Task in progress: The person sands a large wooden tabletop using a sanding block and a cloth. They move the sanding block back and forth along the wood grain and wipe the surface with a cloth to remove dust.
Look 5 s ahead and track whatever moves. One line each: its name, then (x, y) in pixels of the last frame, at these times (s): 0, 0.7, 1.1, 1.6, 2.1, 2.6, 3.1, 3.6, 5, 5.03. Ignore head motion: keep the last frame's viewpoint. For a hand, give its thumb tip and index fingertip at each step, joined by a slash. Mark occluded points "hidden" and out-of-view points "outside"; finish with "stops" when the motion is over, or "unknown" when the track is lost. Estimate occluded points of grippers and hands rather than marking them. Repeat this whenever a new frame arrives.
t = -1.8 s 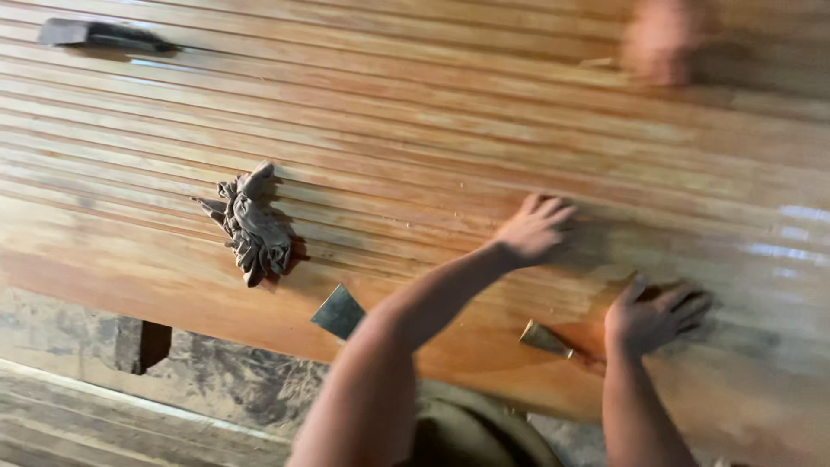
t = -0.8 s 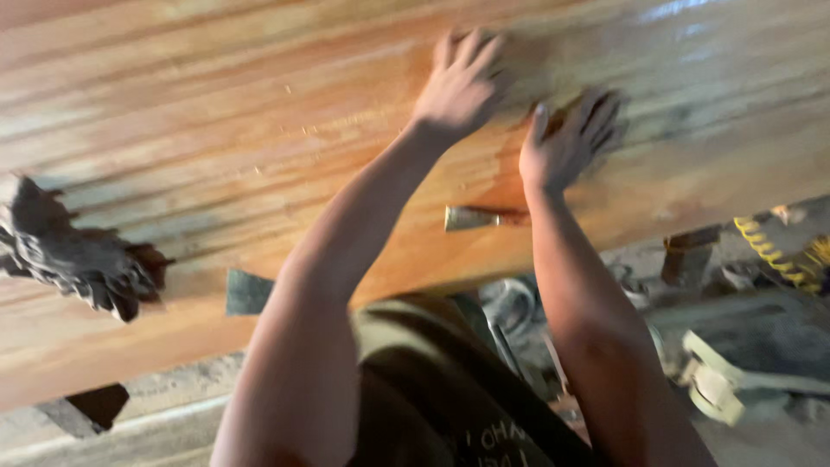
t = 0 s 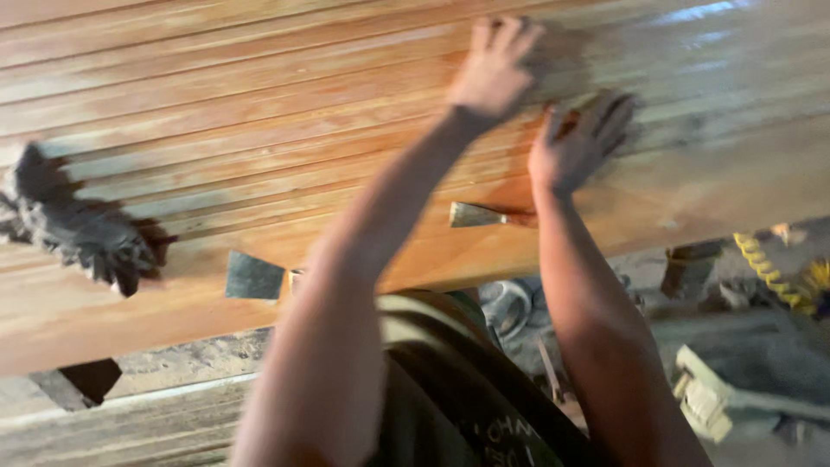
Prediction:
small brown sanding block: hidden (381, 48) (405, 47) (431, 97) (453, 139) (480, 110) (465, 70) (355, 70) (376, 67) (378, 64)
left hand: (525, 87)/(536, 65) (411, 105)/(412, 88) (422, 100)/(432, 82) (487, 79)/(498, 61) (457, 141)/(448, 139) (458, 137)/(451, 124) (242, 175)/(184, 173) (256, 172)/(209, 173) (273, 171)/(232, 169) (273, 171)/(234, 168)
right hand: (556, 97)/(622, 83) (564, 95)/(624, 79) (562, 93)/(624, 76) (557, 92)/(620, 75) (478, 148)/(478, 132) (475, 95)/(473, 98) (445, 84)/(466, 72) (367, 91)/(374, 73) (349, 85)/(358, 72) (352, 84)/(362, 70)

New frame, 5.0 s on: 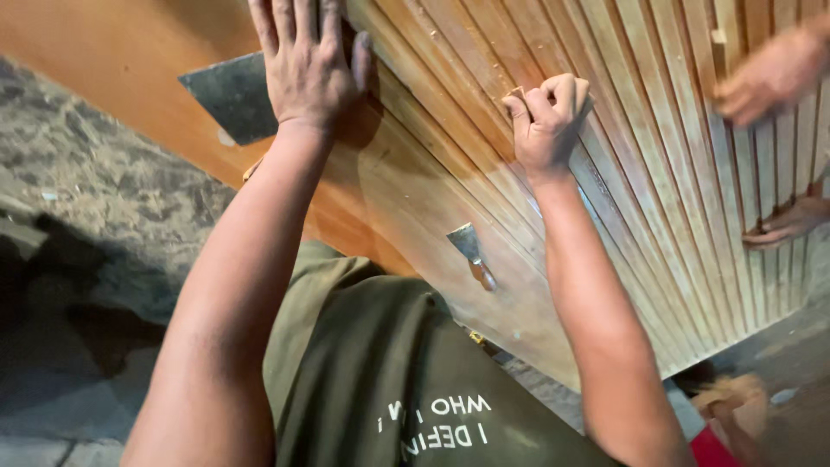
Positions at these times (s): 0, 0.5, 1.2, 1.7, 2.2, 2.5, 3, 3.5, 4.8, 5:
small brown sanding block: (524, 96) (506, 65) (512, 79) (530, 115) (491, 67) (517, 98) (496, 67) (485, 49) (519, 94) (468, 12)
right hand: (490, 79)/(511, 84) (487, 69)/(507, 76) (481, 59)/(500, 65) (498, 94)/(516, 100) (478, 79)/(498, 84) (485, 86)/(505, 90) (481, 76)/(503, 83) (482, 74)/(501, 76) (494, 78)/(510, 85) (460, 46)/(478, 41)

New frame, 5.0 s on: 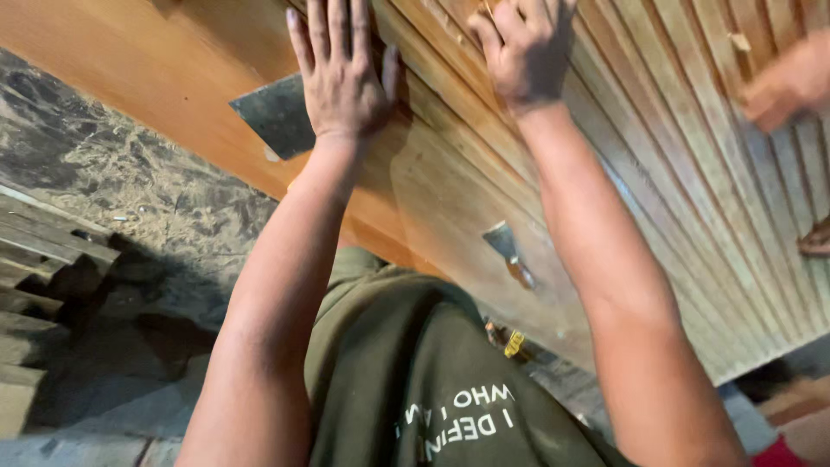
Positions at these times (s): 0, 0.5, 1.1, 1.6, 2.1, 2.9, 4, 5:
small brown sanding block: (495, 9) hidden hidden (575, 141) (575, 141) (547, 96) (556, 83) (556, 83)
left hand: (392, 46)/outside (383, 52)/(344, 5) (383, 44)/outside (369, 41)/outside (369, 48)/outside (377, 44)/outside (533, 239)/(545, 193) (519, 252)/(500, 214)
right hand: (489, 44)/(506, 37) (493, 57)/(499, 50) (590, 12)/(591, 39) (559, 141)/(581, 148) (548, 126)/(577, 133) (520, 86)/(554, 92) (550, 144)/(536, 163) (549, 133)/(527, 130)

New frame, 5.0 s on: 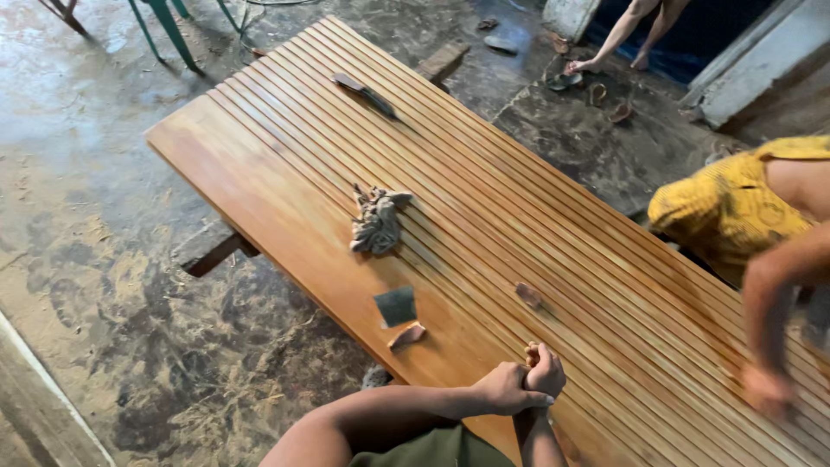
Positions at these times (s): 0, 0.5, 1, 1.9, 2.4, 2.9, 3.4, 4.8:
small brown sanding block: (529, 296) (529, 296) (529, 296) (529, 296) (529, 296) (529, 296) (529, 296) (518, 364)
crumpled grey cloth: (376, 219) (376, 219) (376, 219) (376, 219) (376, 219) (376, 219) (376, 219) (365, 171)
left hand: (548, 402)/(529, 389) (489, 393)/(487, 381) outside/(477, 441) (435, 420)/(435, 407) (432, 356)/(433, 342) (457, 398)/(454, 379) (407, 254)/(401, 215) (362, 200)/(361, 179)
right hand: (546, 344)/(533, 346) (494, 381)/(506, 346) (463, 435)/(482, 377) (430, 356)/(442, 347) (505, 366)/(517, 351) (533, 380)/(536, 374) (518, 349)/(533, 334) (517, 379)/(522, 379)

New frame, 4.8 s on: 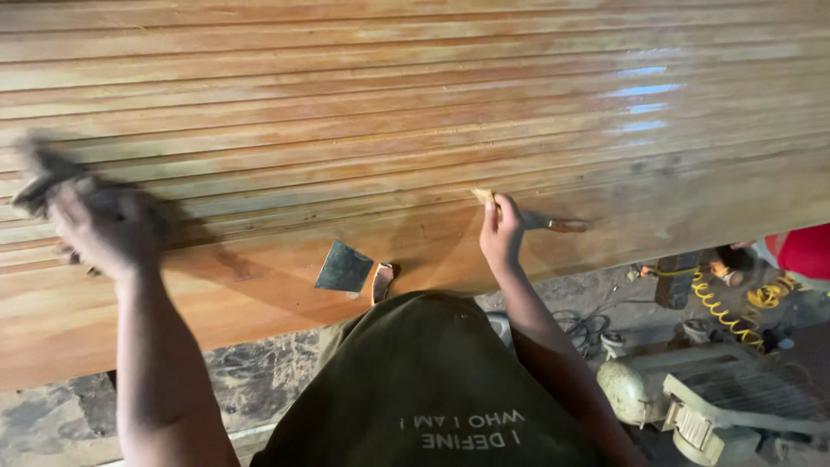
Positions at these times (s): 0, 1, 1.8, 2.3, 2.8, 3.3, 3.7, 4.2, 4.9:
small brown sanding block: (488, 198) (577, 205) (462, 133) (412, 137) (452, 126) (450, 130) (425, 128) (442, 129) (382, 138)
crumpled grey cloth: (75, 197) (518, 105) (158, 209) (161, 213) (170, 212) (179, 219) stops
left hand: (135, 186)/(86, 166) (534, 151)/(547, 119) (182, 181)/(129, 193) (187, 187)/(137, 195) (187, 185)/(137, 195) (190, 189)/(144, 205) (192, 189)/(148, 206) (195, 190)/(148, 205) (191, 190)/(139, 198)
right hand: (491, 200)/(494, 193) (581, 206)/(581, 194) (456, 138)/(464, 124) (409, 139)/(414, 127) (440, 128)/(450, 125) (435, 137)/(448, 122) (413, 140)/(423, 127) (416, 136)/(428, 128) (382, 146)/(396, 134)

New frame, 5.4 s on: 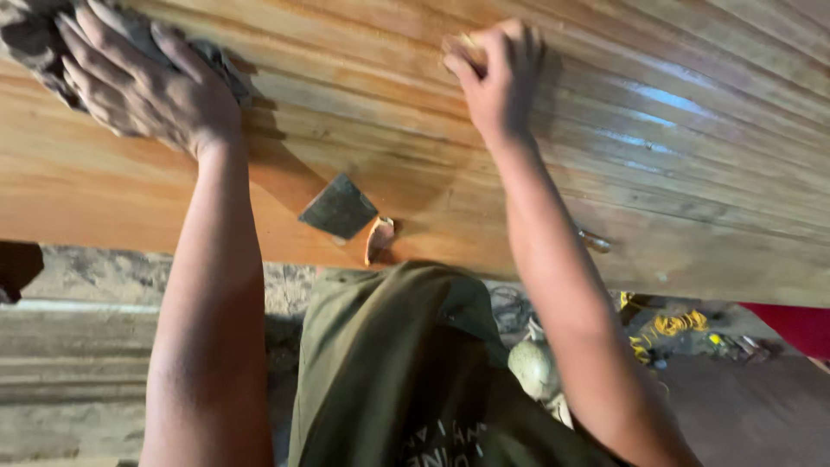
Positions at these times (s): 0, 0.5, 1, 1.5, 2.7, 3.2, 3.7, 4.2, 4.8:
small brown sanding block: (466, 51) (500, 68) (416, 66) (418, 66) (420, 61) (461, 68) (452, 64) (440, 54) (453, 54)
crumpled grey cloth: (117, 54) (116, 58) (93, 37) outside stops
left hand: (152, 15)/(53, 3) (153, 19)/(59, 2) (150, 8)/outside (418, 86)/(417, 46) (434, 81)/(430, 59) (473, 90)/(472, 71) (467, 82)/(477, 61) (467, 80)/(461, 60) (485, 81)/(480, 62)
right hand: (459, 66)/(486, 56) (474, 69)/(501, 58) (503, 84)/(539, 63) (525, 121)/(581, 111) (516, 121)/(573, 115) stops

